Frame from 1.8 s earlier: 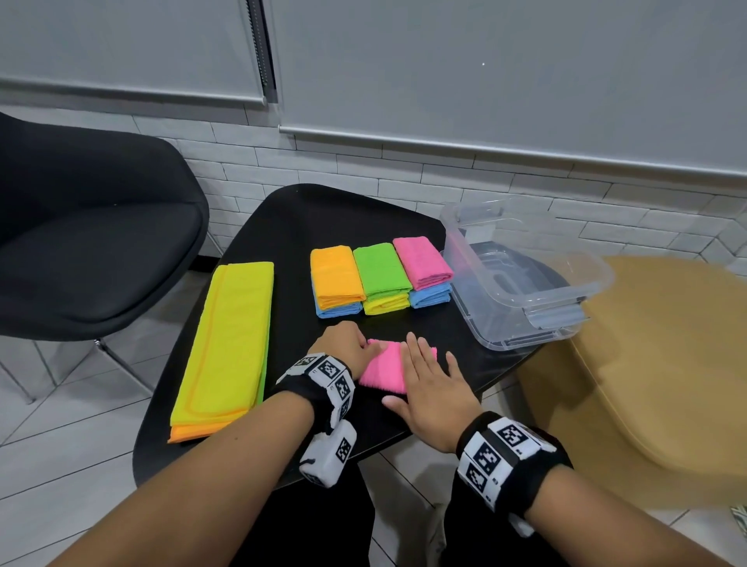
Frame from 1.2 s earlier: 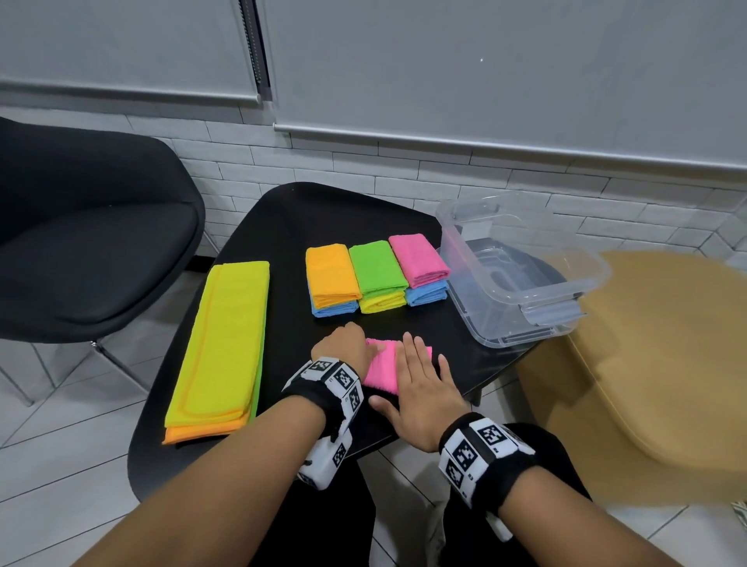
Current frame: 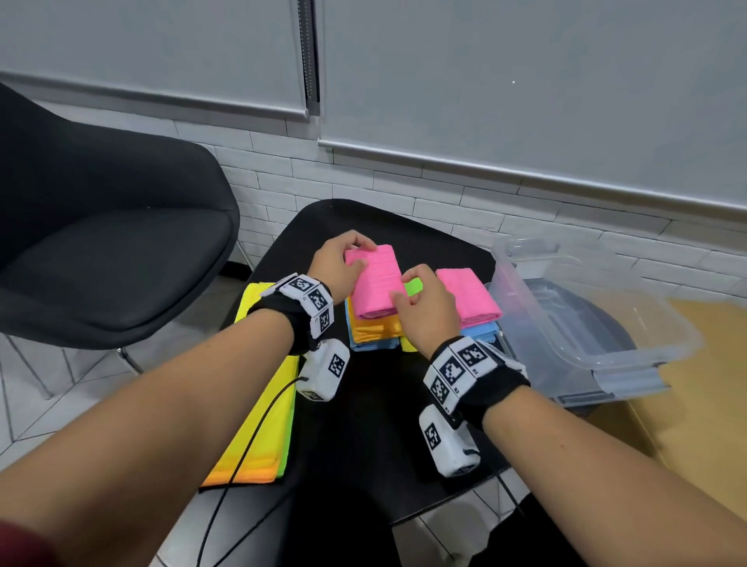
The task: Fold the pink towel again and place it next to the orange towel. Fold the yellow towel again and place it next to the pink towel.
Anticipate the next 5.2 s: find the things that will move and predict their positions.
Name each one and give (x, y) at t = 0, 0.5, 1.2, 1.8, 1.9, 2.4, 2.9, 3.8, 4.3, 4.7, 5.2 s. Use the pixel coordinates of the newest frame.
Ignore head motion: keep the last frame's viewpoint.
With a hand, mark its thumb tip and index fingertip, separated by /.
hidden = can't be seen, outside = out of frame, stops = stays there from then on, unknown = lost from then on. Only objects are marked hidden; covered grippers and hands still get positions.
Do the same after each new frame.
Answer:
pink towel: (375, 279) (374, 296) (374, 306) (372, 292) stops
yellow towel: (271, 386) (271, 386) (271, 386) (271, 386) (271, 386) (237, 398) (229, 390) (455, 457) (448, 461) (440, 456) (401, 452)
left hand: (363, 263)/(377, 252) (368, 291)/(375, 266) (364, 309)/(369, 283) (351, 278)/(353, 251) (334, 280)/(333, 252) (218, 429)/(240, 413) (189, 420)/(226, 409) (403, 458)/(411, 424) (452, 479)/(425, 401) (479, 492)/(417, 394) (471, 494)/(412, 396)
right hand: (396, 289)/(403, 282) (393, 308)/(385, 269) (392, 329)/(381, 290) (382, 305)/(385, 270) (375, 308)/(379, 268) (283, 447)/(261, 432) (280, 422)/(264, 425) (507, 427)/(521, 408) (523, 451)/(538, 416) (516, 411)/(512, 372) (438, 426)/(431, 406)

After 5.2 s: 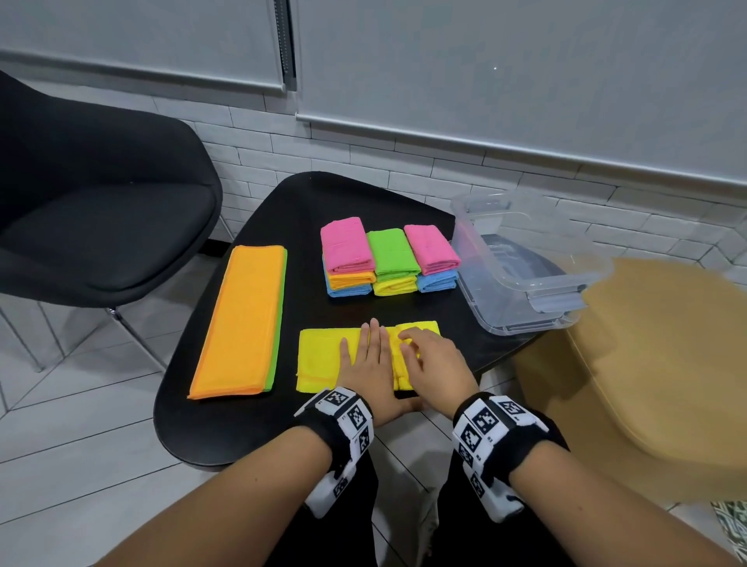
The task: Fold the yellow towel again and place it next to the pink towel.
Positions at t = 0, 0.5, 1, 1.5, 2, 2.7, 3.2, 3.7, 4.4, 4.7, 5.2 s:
yellow towel: (368, 357) (365, 358) (368, 362) (368, 362) (401, 358) (404, 347) (402, 350) (399, 363) (404, 347) (402, 339) (395, 339)
left hand: (429, 399)/(381, 327) (335, 353)/(319, 320) (333, 367)/(310, 356) (331, 363)/(317, 309) (398, 346)/(396, 304) (385, 371)/(396, 354) (386, 379)/(397, 356) (386, 417)/(396, 372) (381, 334)/(375, 347) (385, 306)/(362, 332) (383, 317)/(360, 323)
right hand: (401, 344)/(396, 332) (385, 358)/(394, 322) (395, 358)/(402, 314) (396, 372)/(398, 331) (387, 378)/(410, 320) (402, 434)/(402, 327) (407, 442)/(410, 339) (418, 435)/(403, 352) (419, 340)/(432, 346) (421, 320)/(431, 321) (407, 322)/(418, 299)

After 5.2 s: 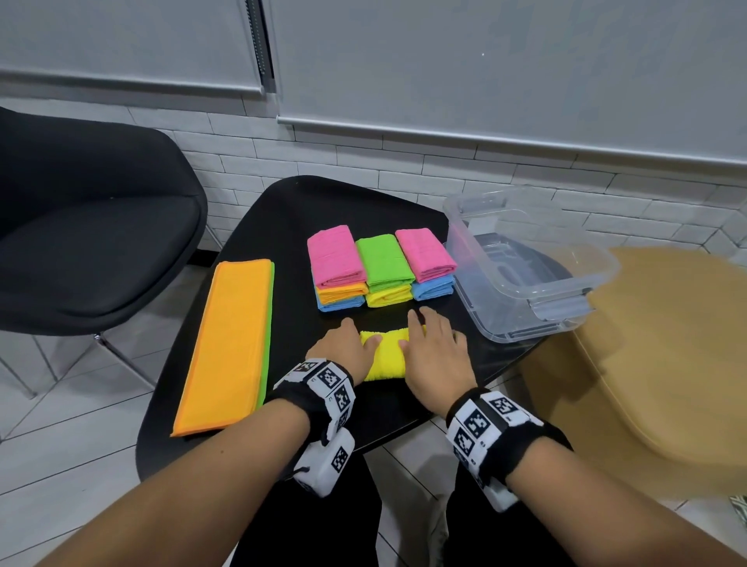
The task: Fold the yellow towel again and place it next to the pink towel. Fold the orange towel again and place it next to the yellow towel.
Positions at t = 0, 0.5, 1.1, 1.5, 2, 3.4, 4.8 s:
yellow towel: (391, 354) (388, 360) (389, 358) (392, 359) (400, 337) (427, 242) (423, 236)
left hand: (377, 332)/(353, 339) (379, 338)/(354, 343) (369, 341)/(373, 314) (355, 383)/(383, 338) (387, 322)/(383, 308) (407, 233)/(422, 218) (391, 232)/(406, 203)
right hand: (403, 337)/(414, 310) (368, 391)/(402, 329) (374, 396)/(401, 325) (406, 389)/(400, 334) (412, 340)/(418, 331) (423, 285)/(416, 263) (425, 279)/(411, 236)

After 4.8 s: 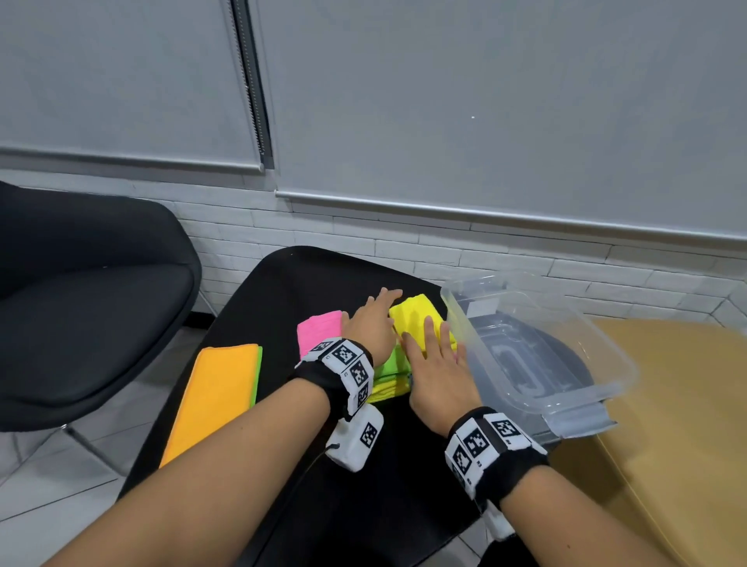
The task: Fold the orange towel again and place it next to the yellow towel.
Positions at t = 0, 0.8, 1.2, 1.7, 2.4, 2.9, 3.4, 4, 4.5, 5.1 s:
orange towel: (214, 401) (239, 413) (242, 401) (314, 422) (374, 441) (366, 453) (350, 457) (350, 459) (349, 454) (353, 453)
left hand: (384, 322)/(400, 290) outside/(197, 534) (175, 554)/(197, 490) (371, 506)/(365, 511) (407, 556)/(368, 453) outside/(367, 467) (389, 566)/(355, 472) (287, 482)/(270, 466) (287, 471)/(262, 489) (307, 483)/(316, 447)
right hand: (422, 376)/(406, 326) (211, 550)/(185, 538) (215, 487)/(193, 510) (380, 449)/(404, 429) (489, 472)/(470, 438) (460, 459)/(443, 419) (377, 486)/(373, 451) (363, 514)/(381, 443) (362, 531)/(385, 442) (394, 551)/(389, 465)

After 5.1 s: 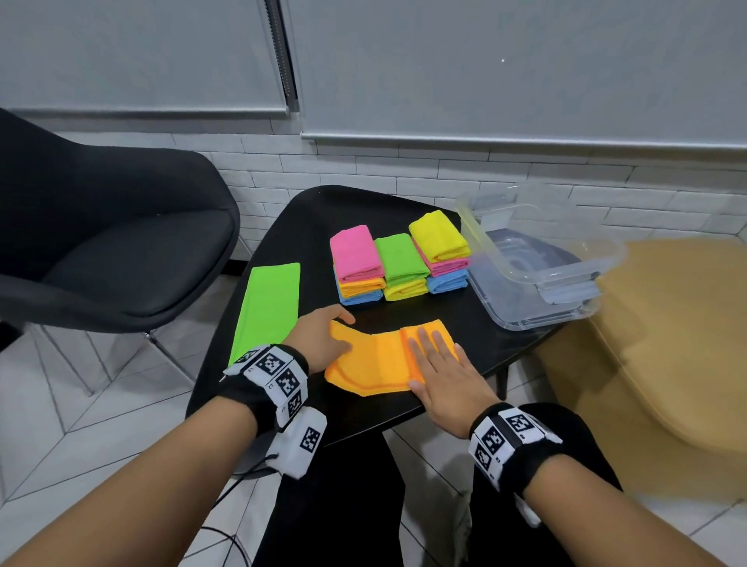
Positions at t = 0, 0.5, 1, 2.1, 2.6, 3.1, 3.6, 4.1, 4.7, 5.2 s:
orange towel: (383, 358) (409, 361) (408, 359) (404, 364) (395, 362) (396, 365) (396, 348) (394, 332) (387, 337) (386, 339)
left hand: (347, 343)/(353, 319) (422, 327)/(403, 322) (395, 338)/(390, 337) (385, 364)/(369, 364) (383, 376)/(386, 345) (379, 412)/(386, 356) (380, 374)/(385, 356) (369, 312)/(363, 329) (374, 322)/(355, 322) (374, 329)/(356, 332)
right hand: (416, 380)/(412, 337) (416, 381)/(415, 340) (416, 379)/(417, 335) (403, 367)/(406, 329) (392, 392)/(389, 345) (413, 425)/(404, 353) (414, 359)/(409, 367) (412, 316)/(426, 310) (372, 355)/(398, 313) (364, 364)/(398, 311)

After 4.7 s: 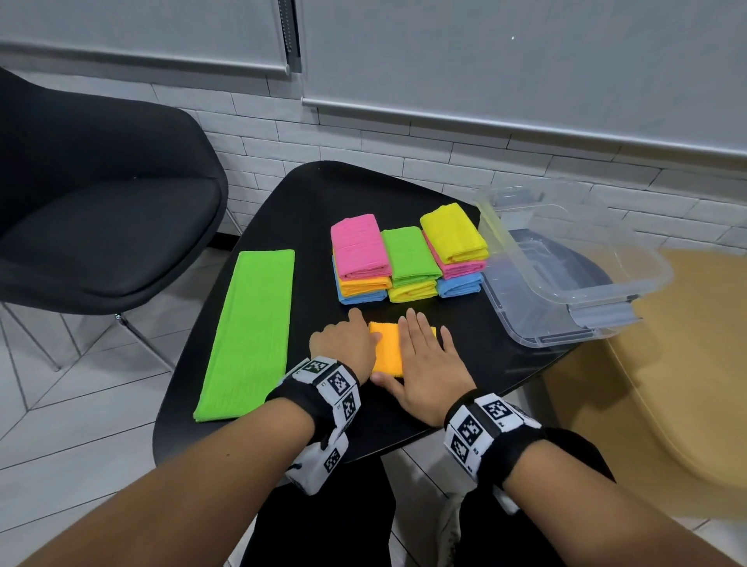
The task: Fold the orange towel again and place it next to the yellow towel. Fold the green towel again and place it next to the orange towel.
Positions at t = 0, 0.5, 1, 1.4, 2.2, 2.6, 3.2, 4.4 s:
orange towel: (392, 348) (389, 348) (399, 355) (396, 345) (419, 219) (413, 236) (409, 240) (409, 240)
green towel: (249, 332) (249, 332) (249, 332) (249, 332) (249, 332) (249, 332) (249, 332) (233, 338)
left hand: (375, 327)/(354, 324) (374, 333)/(353, 333) (370, 334)/(364, 338) (382, 308)/(382, 295) (413, 198)/(417, 187) (408, 217)/(409, 201) (401, 252)/(408, 228) (243, 316)/(259, 304)
right hand: (375, 371)/(404, 318) (364, 379)/(403, 316) (403, 385)/(416, 323) (419, 342)/(426, 310) (441, 237)/(439, 235) (429, 244)/(430, 240) (425, 257)/(424, 232) (304, 342)/(300, 289)

